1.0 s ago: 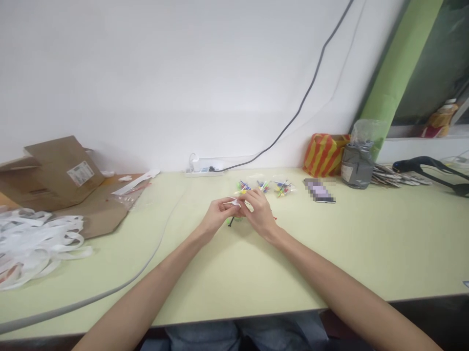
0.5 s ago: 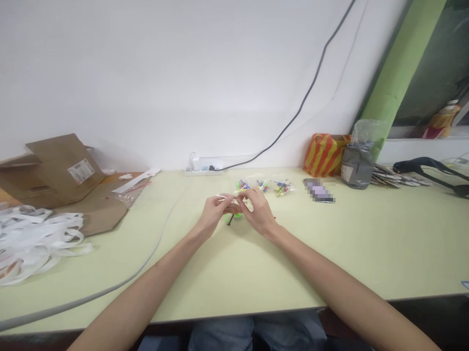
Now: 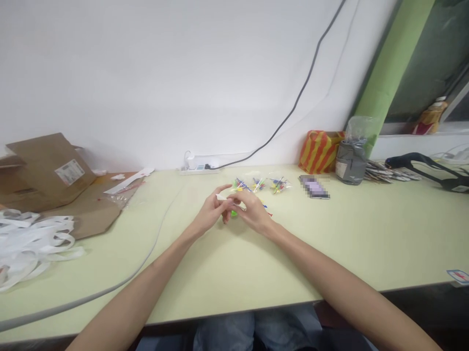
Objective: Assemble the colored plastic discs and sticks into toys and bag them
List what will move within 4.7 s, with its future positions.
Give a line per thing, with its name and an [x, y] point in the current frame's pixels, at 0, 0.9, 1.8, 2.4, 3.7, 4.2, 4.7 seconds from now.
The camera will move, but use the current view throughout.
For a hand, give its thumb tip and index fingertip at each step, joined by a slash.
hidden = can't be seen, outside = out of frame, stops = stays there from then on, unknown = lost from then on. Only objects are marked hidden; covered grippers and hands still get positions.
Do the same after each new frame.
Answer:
white disc-and-stick toy: [229, 200] [250, 222] [254, 225] stops
green plastic disc: [234, 214] [234, 214] [232, 199] [212, 191] [236, 202] [234, 202] [232, 199]
green plastic stick: [221, 214] [221, 214] [221, 214] [220, 212] [237, 203] [235, 202] [233, 197]
left hand: [232, 197]/[233, 185] [206, 207]/[210, 208] [233, 209]/[235, 196] [215, 193]/[212, 194] [239, 209]/[234, 210] [236, 205]/[233, 211] [234, 203]/[230, 210]
right hand: [230, 204]/[228, 201] [256, 225]/[240, 219] [237, 199]/[233, 201] [225, 209]/[225, 212] [240, 198]/[236, 201] [239, 207]/[227, 200] [237, 204]/[228, 197]

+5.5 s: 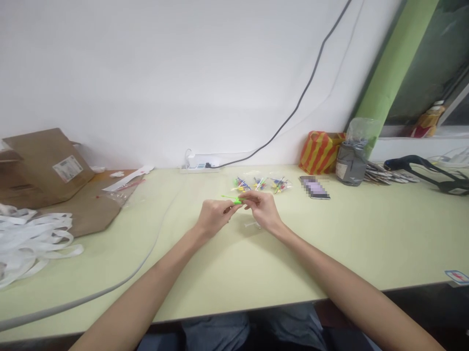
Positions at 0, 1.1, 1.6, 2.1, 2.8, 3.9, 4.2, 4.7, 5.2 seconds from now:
green plastic disc: [237, 202] [236, 204] [234, 200] [239, 205] [239, 212] hidden hidden [275, 204] [275, 204]
green plastic stick: [232, 200] [238, 204] [234, 200] [239, 205] [239, 212] hidden hidden [274, 202] [274, 202]
black plastic disc: [213, 209] [213, 209] [213, 209] [213, 209] [213, 209] [213, 209] [210, 207] [213, 194] [233, 201]
black plastic stick: [231, 214] [231, 214] [231, 214] [231, 214] [231, 214] [231, 214] [231, 214] [223, 213] [241, 196]
left hand: [240, 205]/[231, 217] [236, 208]/[229, 214] [234, 204]/[230, 206] [240, 209]/[227, 215] [237, 214]/[223, 218] [211, 193]/[206, 203] [216, 206]/[210, 208] [220, 195]/[218, 195] [242, 202]/[238, 202]
right hand: [245, 201]/[238, 200] [246, 206]/[237, 207] [240, 201]/[235, 204] [239, 200]/[242, 209] [238, 209]/[244, 216] [277, 199]/[276, 200] [266, 191]/[266, 196] [236, 207]/[235, 212] [245, 198]/[244, 200]

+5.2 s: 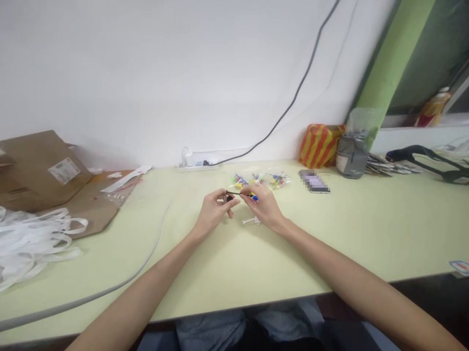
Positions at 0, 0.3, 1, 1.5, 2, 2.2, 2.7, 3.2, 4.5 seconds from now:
black plastic disc: [229, 198] [235, 198] [238, 199] [234, 198] [238, 197] [249, 195] [248, 210] stops
black plastic stick: [236, 193] [237, 196] [235, 196] [229, 197] [234, 196] [248, 193] [246, 211] stops
small clear plastic bag: hidden hidden hidden hidden hidden hidden [211, 186] [209, 188] [229, 197]
left hand: [239, 199]/[235, 200] [244, 202]/[240, 199] [239, 197]/[244, 198] [238, 198]/[239, 199] [237, 196]/[236, 188] [234, 196]/[233, 188] [211, 197]/[219, 189] [204, 193]/[207, 195] [223, 192]/[224, 190]
right hand: [242, 195]/[241, 196] [242, 197]/[239, 200] [243, 194]/[239, 197] [244, 195]/[239, 190] [245, 194]/[242, 195] [252, 191]/[251, 193] [254, 208]/[253, 212] [245, 198]/[251, 206] [242, 200]/[234, 200]

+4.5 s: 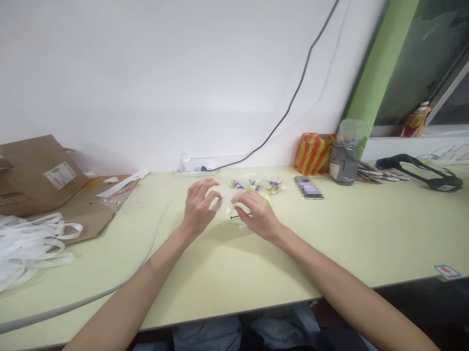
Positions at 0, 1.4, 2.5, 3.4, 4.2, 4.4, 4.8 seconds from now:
green plastic disc: [270, 204] [270, 204] [268, 188] [231, 207] [220, 213] [217, 221] [216, 229]
green plastic stick: [269, 202] [269, 202] [268, 187] [231, 206] [219, 214] [214, 221] [215, 230]
blue disc-and-stick toy: [251, 204] [251, 204] [251, 204] hidden [250, 191] [256, 171] [248, 183]
small clear plastic bag: [226, 202] [242, 222] [221, 197] [231, 203] [223, 199] [221, 211] [223, 217]
left hand: [220, 197]/[222, 195] [227, 215]/[241, 192] [218, 203]/[215, 178] [229, 211]/[227, 182] [223, 200]/[228, 191] [225, 208]/[232, 199] [227, 221]/[238, 201]
right hand: [239, 205]/[231, 205] [231, 231]/[219, 222] [269, 181]/[269, 173] [242, 193]/[241, 187] [263, 189]/[264, 192] [272, 175]/[272, 178] [265, 179]/[263, 182]

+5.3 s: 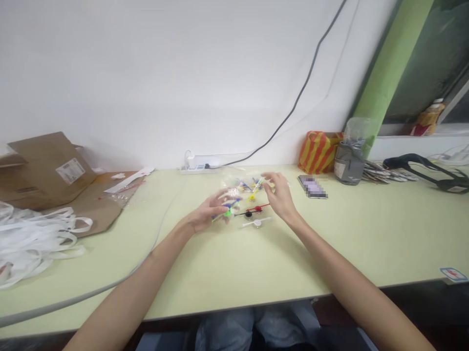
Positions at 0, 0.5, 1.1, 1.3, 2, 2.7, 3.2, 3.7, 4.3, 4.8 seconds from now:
green plastic disc: [228, 213] [225, 206] [222, 199] [222, 201] [222, 209] [228, 215] [226, 216] [227, 209] [228, 200] hidden
green plastic stick: [226, 214] [224, 207] [222, 199] [222, 201] [222, 209] [223, 214] [224, 218] [227, 209] [230, 198] hidden
blue disc-and-stick toy: [228, 206] [218, 192] [219, 196] [219, 197] [221, 201] [226, 205] [225, 214] [227, 204] [225, 196] [219, 196]
yellow disc-and-stick toy: [251, 197] [251, 197] [243, 198] [242, 198] [223, 166] [227, 178] [229, 165] [231, 187] [220, 192] [210, 198]
small clear plastic bag: [230, 197] [219, 186] [218, 187] [219, 188] [223, 196] [228, 204] [227, 206] [228, 199] [225, 191] [220, 188]
left hand: [230, 210]/[237, 189] [224, 198]/[225, 183] [230, 203]/[226, 184] [229, 203]/[227, 186] [230, 203]/[228, 186] [235, 208]/[232, 186] [234, 206]/[234, 186] [235, 207]/[233, 186] [234, 204]/[231, 187] [229, 199]/[226, 188]
right hand: [264, 185]/[258, 180] [263, 198]/[256, 198] [256, 200]/[255, 203] [252, 198]/[255, 204] [233, 152]/[232, 154] [231, 163]/[231, 166] [233, 150]/[233, 154] [229, 173]/[231, 176] [228, 162]/[227, 159] [250, 206]/[252, 200]

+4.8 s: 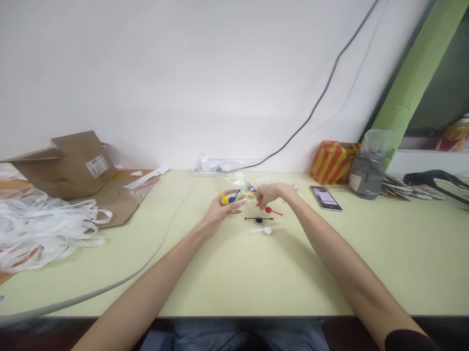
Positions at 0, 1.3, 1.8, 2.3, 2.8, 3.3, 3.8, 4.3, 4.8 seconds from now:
green plastic disc: hidden [239, 202] [234, 197] [240, 199] [229, 207] [238, 217] [248, 208] [251, 210] [254, 210]
green plastic stick: hidden [237, 203] [234, 199] [240, 199] [229, 207] [238, 217] [248, 208] [251, 210] [254, 210]
black plastic disc: [259, 220] [259, 220] [259, 220] [259, 220] [259, 216] [251, 165] [246, 179] [246, 178] [248, 182]
black plastic stick: [259, 218] [259, 218] [259, 218] [259, 218] [260, 215] [252, 161] [247, 176] [246, 174] [247, 183]
blue disc-and-stick toy: [232, 199] [240, 194] [232, 191] [236, 195] [223, 196] [234, 208] [239, 211] [241, 213] [242, 213]
yellow disc-and-stick toy: [225, 200] [233, 194] [226, 193] [229, 198] [219, 200] [228, 210] [232, 211] [234, 213] [236, 213]
red disc-and-stick toy: [268, 210] [238, 190] [230, 186] [233, 189] [221, 191] [232, 199] [238, 201] [240, 204] [242, 205]
small clear plastic bag: [233, 191] [239, 191] [231, 185] [235, 188] [223, 192] [234, 207] [238, 205] [241, 207] [244, 209]
left hand: [242, 203]/[239, 191] [248, 206]/[244, 193] [242, 200]/[241, 193] [242, 204]/[238, 193] [234, 197]/[230, 193] [246, 207]/[239, 198] [247, 213]/[242, 196] [251, 217]/[243, 194] [252, 218]/[244, 188]
right hand: [261, 211]/[264, 206] [242, 174]/[242, 177] [251, 201]/[254, 202] [257, 201]/[259, 204] [255, 221]/[259, 216] [253, 158]/[253, 166] [244, 173]/[243, 175] [246, 170]/[245, 167] [250, 173]/[250, 173]

